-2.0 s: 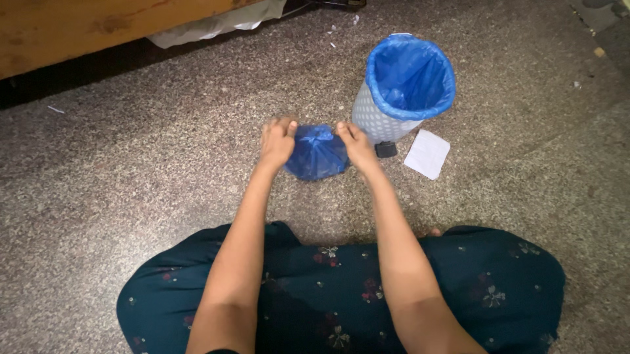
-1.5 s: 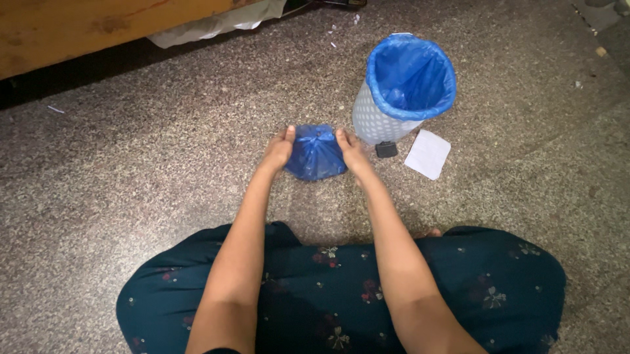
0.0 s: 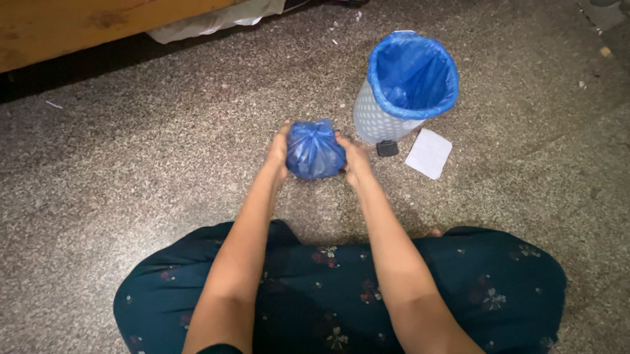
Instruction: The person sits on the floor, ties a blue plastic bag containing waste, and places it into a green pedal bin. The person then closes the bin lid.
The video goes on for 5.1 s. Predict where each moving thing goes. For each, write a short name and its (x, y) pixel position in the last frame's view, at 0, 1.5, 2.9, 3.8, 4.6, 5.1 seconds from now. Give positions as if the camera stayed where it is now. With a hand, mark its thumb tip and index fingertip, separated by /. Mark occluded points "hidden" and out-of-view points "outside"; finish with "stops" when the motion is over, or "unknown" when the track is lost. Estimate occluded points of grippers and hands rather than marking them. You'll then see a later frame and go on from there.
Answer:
tied blue plastic bag: (315, 150) (296, 135) (216, 148) outside outside outside
left hand: (286, 122)/(299, 132) (238, 117)/(282, 114) (122, 137)/(189, 123) outside outside outside
right hand: (338, 135)/(336, 140) (334, 106)/(317, 113) (249, 97)/(228, 111) outside/(0, 157) outside outside

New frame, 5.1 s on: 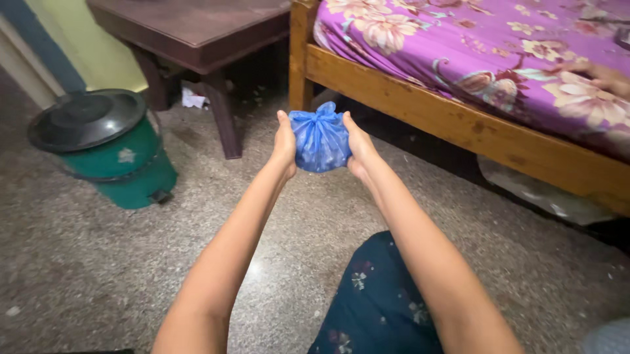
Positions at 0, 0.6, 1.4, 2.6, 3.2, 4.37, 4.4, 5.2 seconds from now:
tied blue plastic bag: (320, 140) (289, 134) (325, 124) (278, 112) (208, 120) (116, 150) (118, 152) (164, 178)
left hand: (280, 113)/(307, 121) (244, 110)/(271, 118) (276, 98)/(298, 109) (223, 73)/(247, 92) (164, 94)/(194, 105) (76, 150)/(116, 154) (79, 152)/(119, 154) (140, 187)/(164, 187)
right hand: (347, 113)/(330, 121) (314, 99)/(297, 110) (357, 88)/(329, 99) (309, 78)/(285, 92) (240, 81)/(224, 98) (147, 123)/(140, 140) (149, 125)/(142, 142) (185, 165)/(182, 177)

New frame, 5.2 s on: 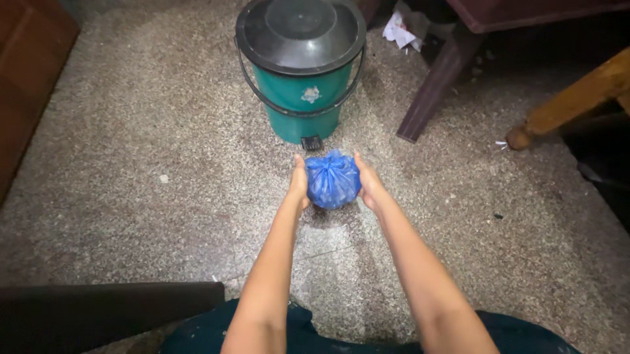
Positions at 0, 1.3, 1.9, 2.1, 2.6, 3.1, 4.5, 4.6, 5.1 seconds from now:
tied blue plastic bag: (333, 180) (320, 183) stops
black pedal bin lid: (300, 29) (300, 29) (300, 29) (300, 29) (300, 29) (292, 43) (286, 50) stops
left hand: (296, 155)/(319, 161) (306, 150)/(292, 145) (286, 126)/(271, 96) (288, 125)/(275, 88) (287, 114)/(277, 78) (282, 99)/(278, 80) (271, 91)/(265, 87) (269, 92)/(259, 86) (271, 101)/(257, 88)
right hand: (357, 154)/(343, 163) (335, 157)/(349, 146) (311, 118)/(324, 86) (303, 111)/(315, 73) (314, 93)/(315, 78) (310, 91)/(314, 81) (325, 77)/(322, 74) (320, 71)/(323, 68) (313, 98)/(316, 90)

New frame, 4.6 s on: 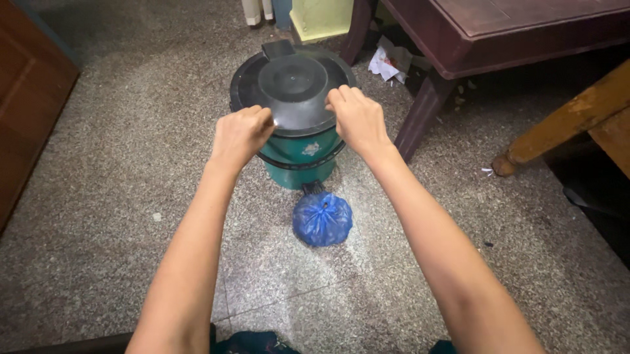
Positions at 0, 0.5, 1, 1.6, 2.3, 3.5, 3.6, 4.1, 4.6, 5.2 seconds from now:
black pedal bin lid: (293, 88) (296, 90) (293, 54) (294, 37) (295, 17) (310, 20) (311, 16) (299, 6) (292, 16) (290, 16)
left hand: (276, 129)/(265, 124) (277, 138)/(263, 126) (258, 96)/(245, 81) (264, 91)/(233, 56) (256, 77)/(246, 39) (279, 85)/(268, 35) (279, 84)/(270, 38) (287, 69)/(268, 26) (286, 76)/(263, 38) (277, 77)/(268, 41)
right hand: (331, 108)/(334, 106) (323, 135)/(326, 128) (320, 139)/(325, 131) (330, 142)/(334, 143) (330, 143)/(333, 143) (334, 92)/(351, 47) (347, 82)/(364, 39) (344, 99)/(349, 48) (336, 104)/(352, 56) (337, 98)/(349, 59)

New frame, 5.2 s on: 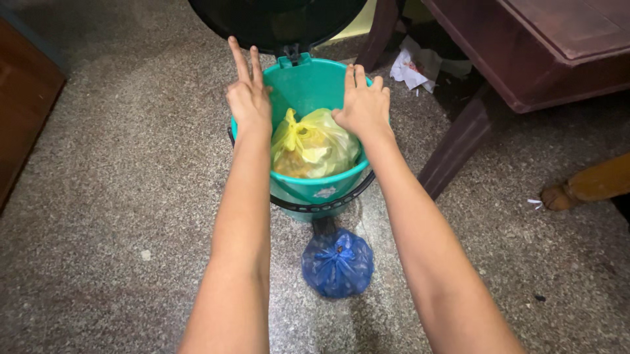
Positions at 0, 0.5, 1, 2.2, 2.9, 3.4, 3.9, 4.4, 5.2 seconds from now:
tied blue plastic bag: (338, 264) (338, 264) (338, 264) (338, 264) (324, 263) (326, 267) (355, 220) (318, 95) (319, 113)
black pedal bin lid: (278, 13) outside outside (273, 15) (284, 31) (280, 32) (283, 26) (281, 12) outside
left hand: (265, 87)/(251, 44) (257, 90)/(248, 44) (239, 91)/(244, 44) (241, 89)/(246, 40) (235, 87)/(244, 39) (234, 88)/(240, 42) (233, 87)/(241, 39) (254, 80)/(243, 43) (258, 83)/(249, 45)
right hand: (338, 114)/(354, 66) (341, 107)/(353, 65) (353, 91)/(355, 69) (368, 140)/(363, 125) (326, 258)/(330, 243) (330, 266)/(332, 252) (361, 196)/(357, 184) (334, 66)/(340, 52) (321, 88)/(326, 75)

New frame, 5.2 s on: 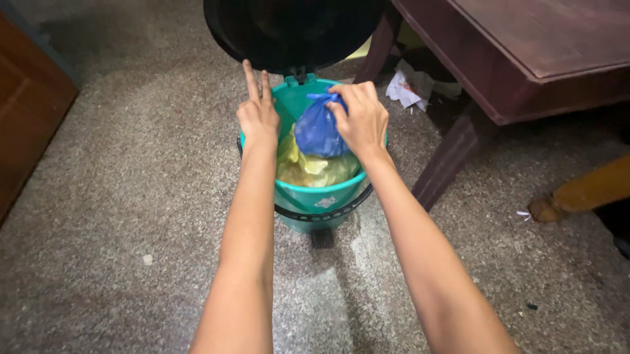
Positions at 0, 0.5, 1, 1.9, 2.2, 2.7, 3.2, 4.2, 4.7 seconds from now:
tied blue plastic bag: (324, 128) (327, 123) (321, 127) (310, 145) (314, 171) stops
black pedal bin lid: (293, 23) (295, 28) (296, 31) (284, 31) (288, 30) (287, 33) (286, 33) (292, 27) (297, 44)
left hand: (269, 103)/(262, 71) (272, 107)/(261, 71) (269, 106)/(259, 70) (252, 112)/(233, 61) (252, 102)/(229, 60) (238, 99)/(213, 53) (231, 85)/(199, 49) (220, 73)/(211, 55) (210, 73)/(218, 64)
right hand: (329, 104)/(333, 93) (337, 98)/(341, 85) (333, 98)/(337, 87) (313, 108)/(317, 104) (342, 87)/(344, 88) (364, 113)/(373, 110) (369, 107)/(369, 108) stops

